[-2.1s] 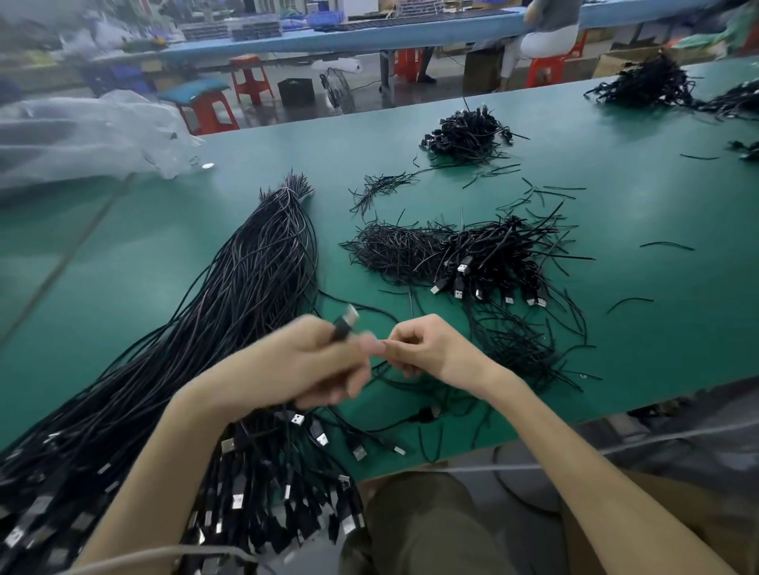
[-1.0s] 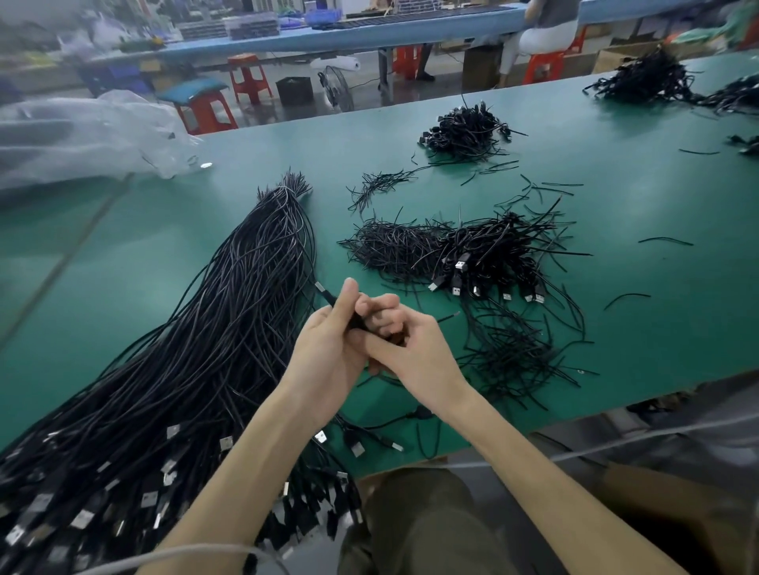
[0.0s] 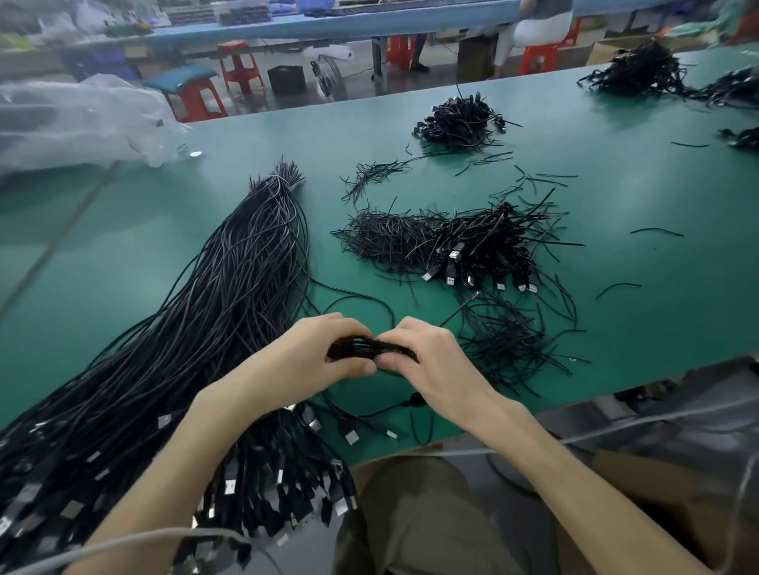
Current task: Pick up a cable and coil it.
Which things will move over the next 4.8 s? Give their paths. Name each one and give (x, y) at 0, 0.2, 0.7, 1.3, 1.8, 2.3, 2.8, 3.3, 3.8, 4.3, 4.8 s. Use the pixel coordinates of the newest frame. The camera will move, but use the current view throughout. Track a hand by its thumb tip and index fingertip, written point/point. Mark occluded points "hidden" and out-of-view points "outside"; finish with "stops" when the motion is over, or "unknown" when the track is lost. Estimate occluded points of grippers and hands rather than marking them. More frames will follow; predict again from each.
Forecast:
black USB cable: (365, 347) (393, 336) (381, 302) (370, 281) (374, 280) (378, 281) (378, 287) (385, 293) (387, 295) (385, 297) (391, 295)
black twist tie: hidden hidden hidden (451, 324) (402, 297) (383, 289) (384, 296) (382, 299) (379, 303) (388, 306) (395, 302)
left hand: (374, 365)/(375, 347) (390, 345)/(379, 344) (379, 304)/(363, 328) (370, 279)/(371, 310) (374, 278)/(373, 308) (378, 282)/(377, 312) (367, 273)/(376, 313) (378, 288)/(374, 318) (374, 290)/(370, 318) (375, 287)/(378, 321) (379, 285)/(380, 307)
right hand: (379, 354)/(368, 346) (392, 340)/(381, 339) (418, 299)/(415, 273) (463, 324)/(467, 325) (407, 301)/(408, 302) (387, 291)/(387, 290) (391, 295)/(391, 299) (377, 293)/(385, 258) (373, 306)/(382, 303) (390, 309)/(390, 306) (403, 302)/(401, 305)

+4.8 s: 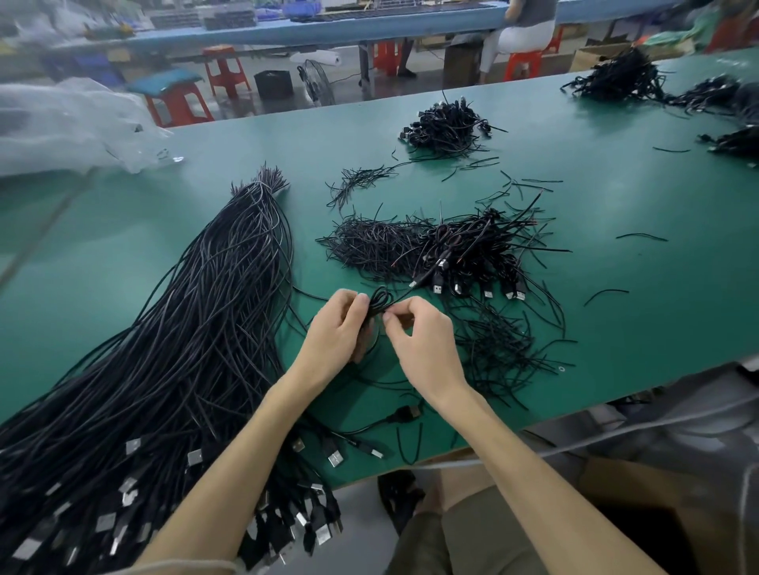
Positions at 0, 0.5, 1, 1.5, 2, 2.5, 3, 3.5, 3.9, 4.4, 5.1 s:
black USB cable: (376, 305) (373, 313) (382, 321) (379, 304) (390, 312) (366, 315) (355, 322) (357, 310) (364, 316) (358, 325) (425, 275)
black twist tie: (381, 312) (382, 305) (384, 303) (386, 302) (380, 305) (374, 308) (368, 319) (364, 315) (380, 312) (366, 322) hidden
left hand: (364, 295)/(365, 317) (359, 315)/(384, 283) (371, 319)/(365, 317) (371, 290)/(376, 324) (385, 326)/(384, 330) (359, 279)/(363, 302) (355, 337)/(378, 312) (360, 298)/(350, 342) (346, 312)/(369, 313) (371, 308)/(360, 313) (365, 353)/(349, 349)
right hand: (388, 312)/(386, 315) (393, 309)/(391, 311) (376, 322)/(379, 326) (392, 303)/(386, 305) (379, 317)/(387, 328) (380, 320)/(375, 320) (376, 326)/(373, 328) (379, 320)/(381, 325) (393, 322)/(395, 324) (386, 328)/(386, 333) (435, 270)/(431, 266)

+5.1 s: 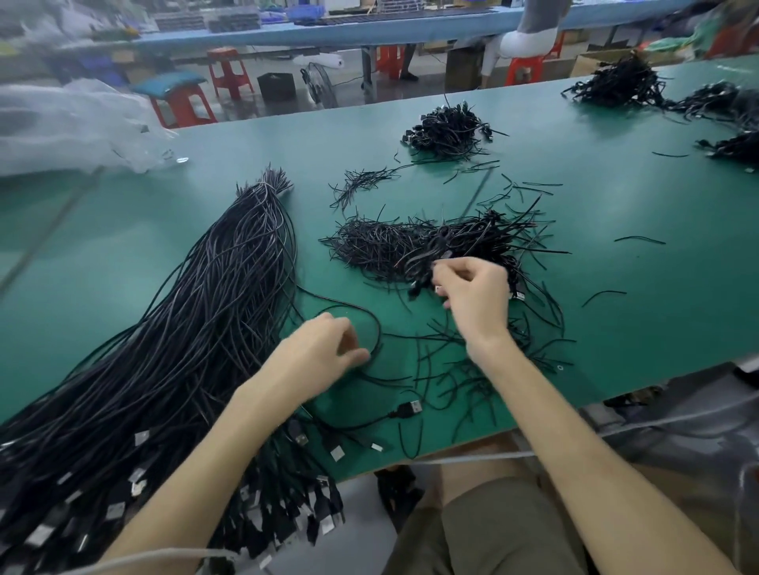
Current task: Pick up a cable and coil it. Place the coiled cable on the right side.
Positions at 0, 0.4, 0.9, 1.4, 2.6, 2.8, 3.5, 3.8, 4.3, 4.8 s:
black USB cable: (427, 275) (456, 260) hidden hidden hidden hidden hidden hidden hidden hidden
black USB cable: (377, 322) (378, 324) (360, 336) (339, 321) (366, 352) (357, 314) (337, 336) (356, 358) (324, 317) (370, 340)
left hand: (367, 351)/(351, 347) (371, 348)/(353, 356) (378, 297)/(381, 315) (332, 272)/(362, 291) (368, 356)/(362, 351) (360, 331)/(374, 317) (312, 279)/(325, 316) (355, 368)/(344, 387) (322, 331)/(332, 309) (372, 329)/(361, 378)
right hand: (437, 271)/(432, 266) (463, 255)/(491, 244) (401, 327)/(375, 316) (354, 346)/(369, 378) (382, 332)/(386, 353) (389, 326)/(389, 353) (340, 352)/(367, 388) (363, 356)/(369, 368) (379, 339)/(381, 353) (370, 350)/(388, 374)

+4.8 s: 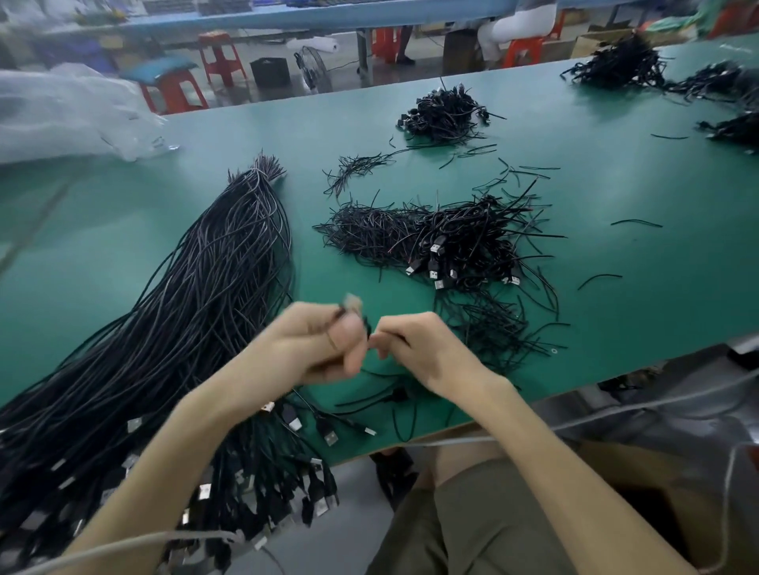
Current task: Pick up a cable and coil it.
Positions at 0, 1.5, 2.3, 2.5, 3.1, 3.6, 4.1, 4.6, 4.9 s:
black USB cable: (363, 325) (364, 296) (354, 364) (356, 350) (322, 303) (331, 298) (341, 302) (352, 303) (369, 301)
black twist tie: hidden hidden hidden hidden hidden (404, 316) (419, 330) (385, 296) (362, 310)
left hand: (363, 313)/(352, 362) (354, 307)/(358, 301) (358, 347)/(349, 378) (351, 343)/(329, 371) (316, 304)/(312, 338) (323, 300)/(324, 332) (335, 305)/(343, 333) (348, 300)/(354, 332) (360, 303)/(364, 341)
right hand: (364, 335)/(382, 359) (354, 323)/(355, 298) (379, 350)/(359, 352) (352, 350)/(355, 337) (418, 305)/(430, 275) (436, 308)/(438, 314) (420, 312)/(423, 314) (384, 299)/(392, 296) (361, 309)/(385, 315)

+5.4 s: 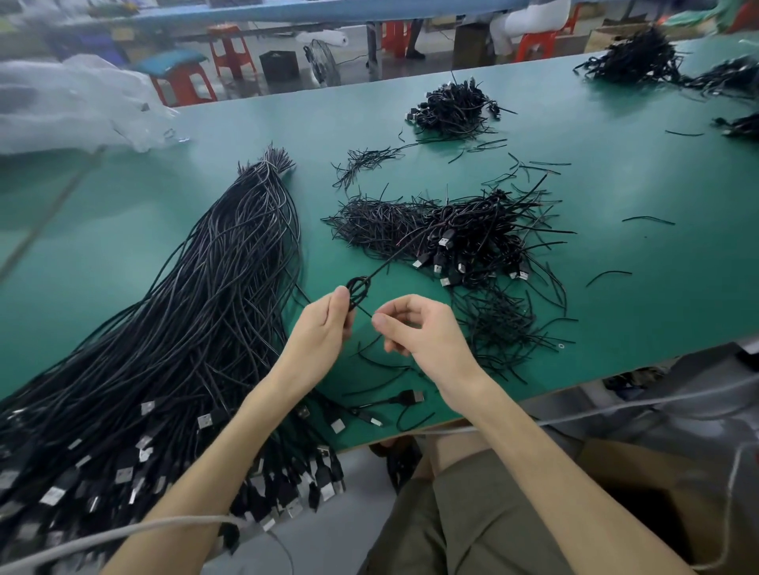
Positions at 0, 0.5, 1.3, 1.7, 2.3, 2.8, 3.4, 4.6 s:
black USB cable: (356, 293) (373, 304) (364, 316) (362, 310) (352, 318) (356, 320) (372, 309) (371, 295)
black twist tie: (365, 312) (364, 320) (355, 329) (363, 325) (357, 325) (362, 326) hidden (379, 301)
left hand: (344, 286)/(346, 327) (358, 294)/(351, 335) (356, 300)/(345, 345) (351, 297)/(348, 340) (347, 307)/(340, 350) (349, 311)/(342, 353) (341, 300)/(364, 298) (366, 268)/(368, 288)
right hand: (373, 318)/(378, 318) (369, 318)/(386, 304) (359, 333)/(360, 324) (368, 327)/(373, 339) (362, 325)/(362, 325) (365, 326)/(371, 336) (392, 315)/(397, 322) (392, 295)/(399, 313)

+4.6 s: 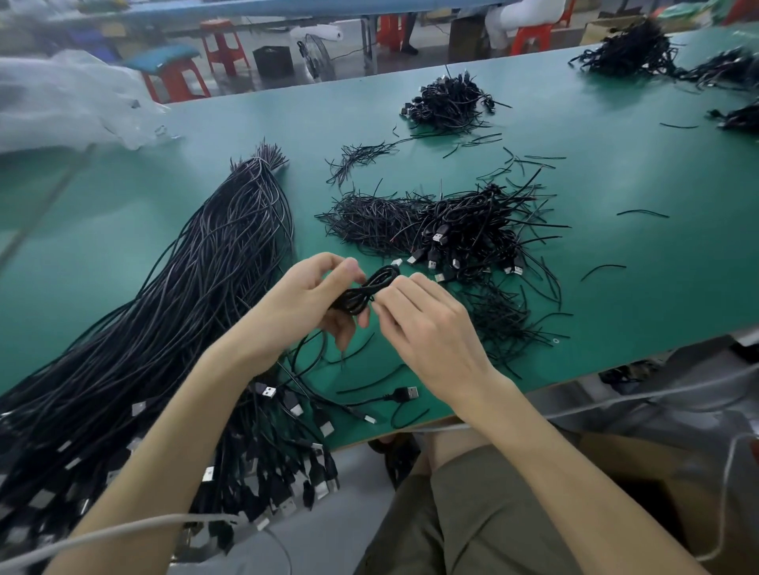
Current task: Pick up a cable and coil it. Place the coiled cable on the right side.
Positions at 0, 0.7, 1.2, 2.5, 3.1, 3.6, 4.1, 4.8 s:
black USB cable: (364, 292) (359, 283) (363, 294) (367, 294) (453, 226) (458, 222) hidden hidden
black USB cable: hidden hidden hidden hidden hidden (286, 286) (370, 305) (354, 286)
left hand: (358, 264)/(361, 285) (357, 298)/(350, 283) (367, 278)/(360, 278) (377, 268)/(374, 292) (263, 285)/(236, 273) (263, 268)/(251, 281) (376, 307)/(359, 318) (271, 232)/(281, 245)
right hand: (385, 291)/(392, 310) (375, 293)/(379, 309) (377, 291)/(384, 311) (383, 293)/(387, 308) (459, 195)/(458, 211) (455, 236)/(475, 196) (384, 313)/(360, 300) (397, 321)/(405, 333)

